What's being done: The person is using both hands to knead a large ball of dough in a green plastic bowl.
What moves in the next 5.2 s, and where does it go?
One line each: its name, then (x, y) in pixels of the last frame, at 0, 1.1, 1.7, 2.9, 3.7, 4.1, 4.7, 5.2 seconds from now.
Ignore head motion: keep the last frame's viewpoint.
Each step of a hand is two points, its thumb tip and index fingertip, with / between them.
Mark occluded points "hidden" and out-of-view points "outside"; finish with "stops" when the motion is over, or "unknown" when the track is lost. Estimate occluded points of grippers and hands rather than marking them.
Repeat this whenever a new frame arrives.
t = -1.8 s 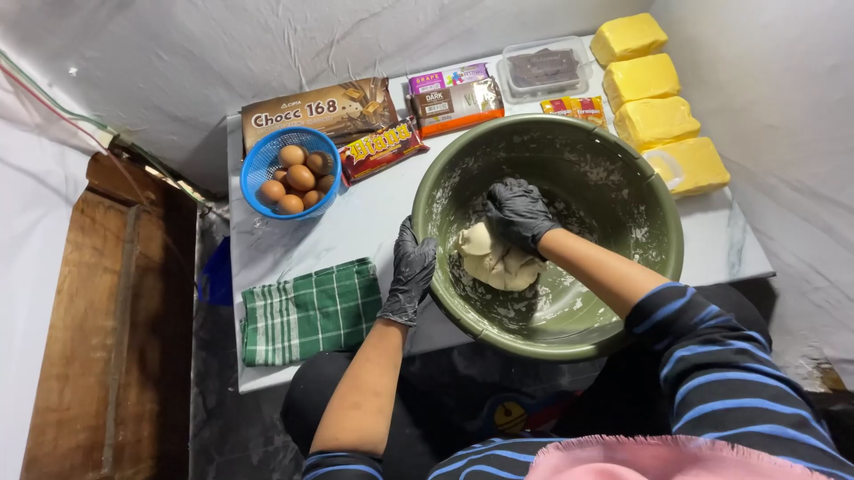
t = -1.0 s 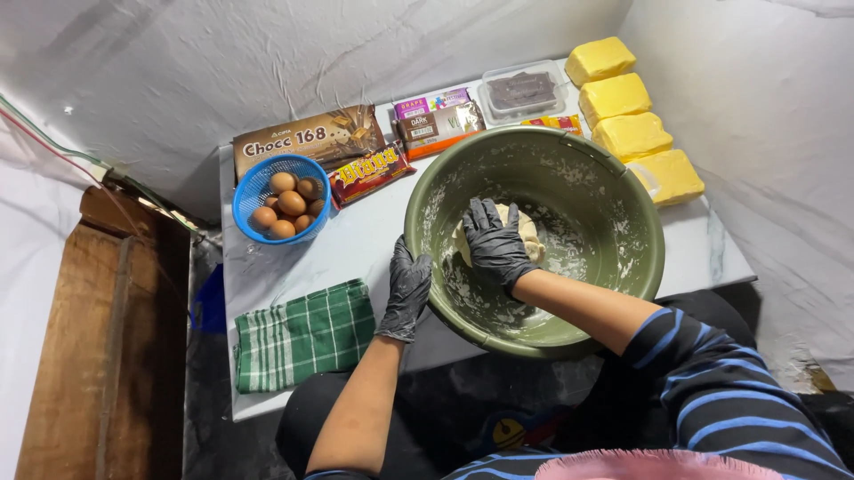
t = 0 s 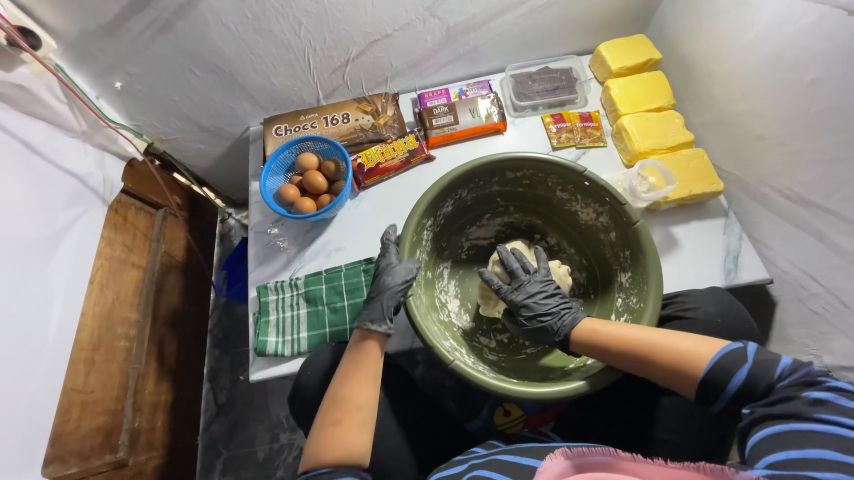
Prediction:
ball of pale dough: (523, 280) (490, 249) (509, 242) (525, 258) (517, 272) (496, 263) (485, 259) (475, 266)
left hand: (417, 254)/(400, 226) (419, 237)/(411, 204) (418, 242)/(413, 208) (420, 237)/(413, 202) (435, 235)/(420, 203) (427, 227)/(417, 195) (424, 228)/(416, 202) (424, 236)/(415, 218)
right hand: (506, 316)/(482, 272) (477, 200)/(491, 216) (471, 272)/(458, 246) (497, 262)/(499, 255) (498, 233)/(506, 208) (482, 212)/(497, 201) (470, 202)/(490, 210) (475, 219)/(485, 239)

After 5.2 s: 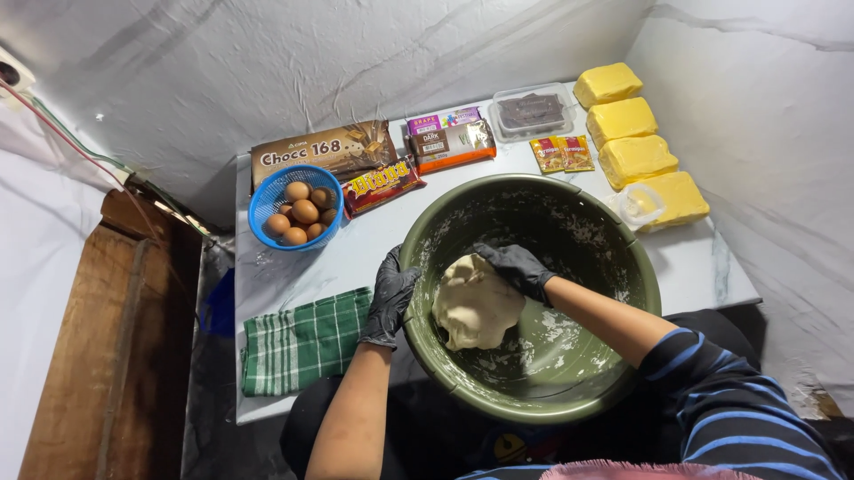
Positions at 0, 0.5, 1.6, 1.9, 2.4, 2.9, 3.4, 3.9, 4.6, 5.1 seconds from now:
ball of pale dough: (478, 301) (454, 324) (462, 321) (472, 330) (476, 323) (468, 314) (464, 292) (473, 274) (522, 272) (546, 302)
right hand: (477, 253)/(486, 272) (441, 339)/(443, 285) (448, 301)/(462, 289) (447, 305)/(451, 280) (434, 342)/(435, 329) (427, 294)/(438, 290) (435, 243)/(450, 253) (443, 293)/(452, 269) (546, 242)/(551, 245) (567, 313)/(578, 284)

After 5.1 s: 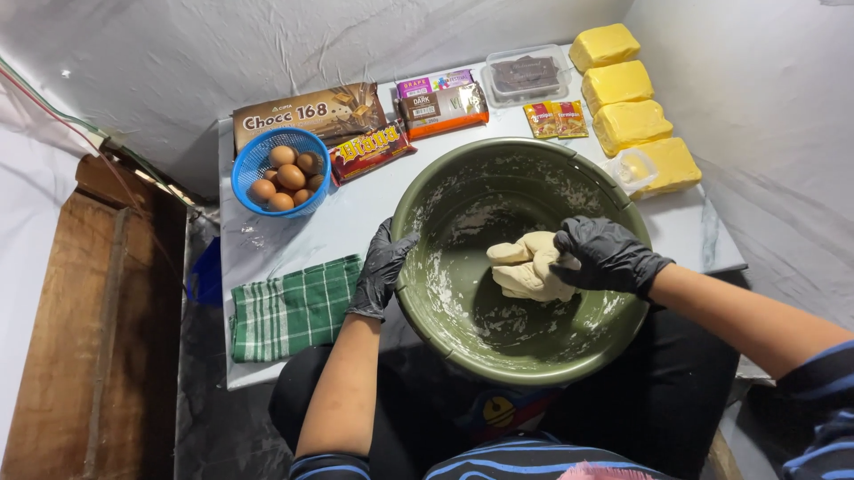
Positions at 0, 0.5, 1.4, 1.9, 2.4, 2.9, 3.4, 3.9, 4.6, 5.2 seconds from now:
ball of pale dough: (534, 267) (510, 264) (492, 254) (503, 301) (501, 286) (493, 270) (496, 305) (478, 309) (476, 282) (496, 231)
left hand: (425, 232)/(410, 220) (415, 256)/(404, 239) (423, 247)/(415, 233) (421, 246)/(415, 231) (421, 249)/(409, 226) stops
right hand: (554, 277)/(566, 249) (492, 298)/(479, 256) (460, 250)/(480, 237) (470, 325)/(468, 294) (454, 249)/(470, 252) (464, 210)/(481, 218) (489, 252)/(500, 270) (474, 328)/(460, 279) (450, 251)/(463, 233) (491, 215)/(506, 188)

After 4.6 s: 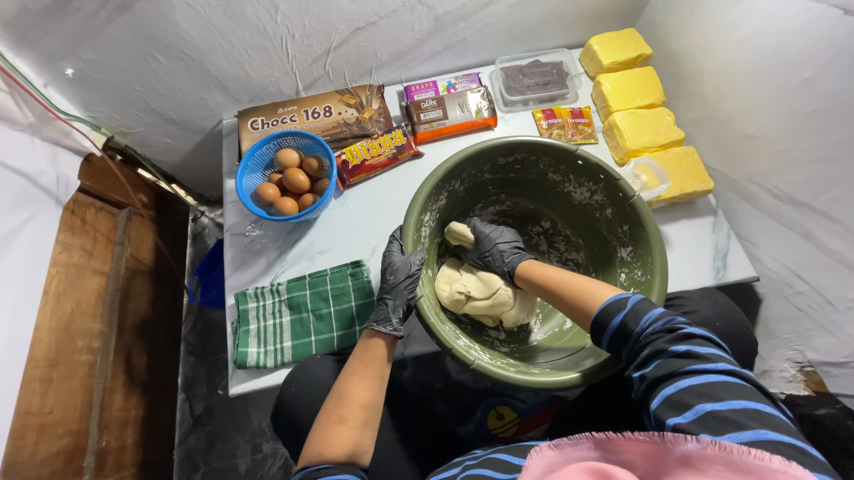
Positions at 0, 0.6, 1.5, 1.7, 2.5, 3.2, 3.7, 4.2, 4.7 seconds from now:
ball of pale dough: (484, 287) (506, 235) (481, 269) (484, 265) (490, 243) stops
left hand: (431, 245)/(417, 222) (431, 248)/(418, 223) (441, 242)/(424, 216) (430, 257)/(417, 237) (550, 277)/(541, 256) (558, 263)/(552, 255) (547, 262)/(547, 252) (567, 281)/(560, 267) (584, 307)/(584, 297)
right hand: (457, 254)/(470, 235) (501, 218)/(516, 191) (443, 265)/(451, 206) (452, 232)/(465, 222) (575, 139)/(521, 128) (487, 170)/(526, 122) (463, 205)/(482, 153) (553, 148)/(529, 134) (599, 147)/(529, 128)

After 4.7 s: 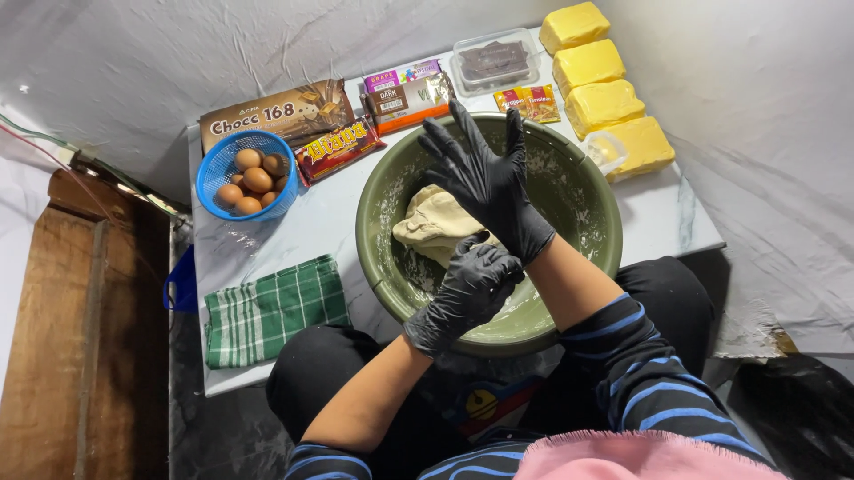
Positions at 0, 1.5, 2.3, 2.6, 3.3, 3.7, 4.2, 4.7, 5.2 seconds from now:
ball of pale dough: (440, 224) (436, 259) (454, 256) (449, 271) (453, 236) (452, 237) (454, 264) (455, 269) (453, 253)
left hand: (520, 278)/(519, 268) (372, 206)/(363, 191) (376, 206)/(368, 194) (378, 211)/(371, 198) stops
right hand: (518, 116)/(452, 104) (406, 248)/(409, 225) (448, 230)/(464, 221) (430, 275)/(423, 244) (434, 189)/(445, 182) (436, 178)/(451, 177) (420, 267)/(422, 224) (454, 292)/(457, 241) (438, 238)/(450, 221)

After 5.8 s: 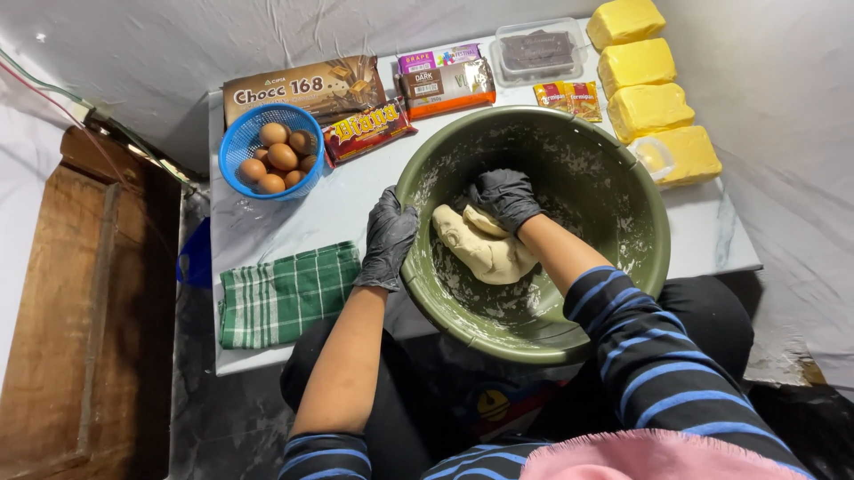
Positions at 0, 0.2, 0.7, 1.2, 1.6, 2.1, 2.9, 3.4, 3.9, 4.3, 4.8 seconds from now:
ball of pale dough: (486, 243) (487, 241) (486, 241) (489, 234) (494, 242) (482, 261) (488, 240) (487, 227) (495, 261) (489, 275) (484, 258)
right hand: (469, 190)/(484, 192) (456, 194)/(467, 192) (474, 195)/(485, 194) (472, 176)/(489, 176) (481, 184)/(504, 189) (476, 274)/(478, 224) (463, 223)/(476, 207) (464, 189)/(474, 190) (461, 215)/(479, 211) (462, 280)/(476, 249) (453, 230)/(468, 221)

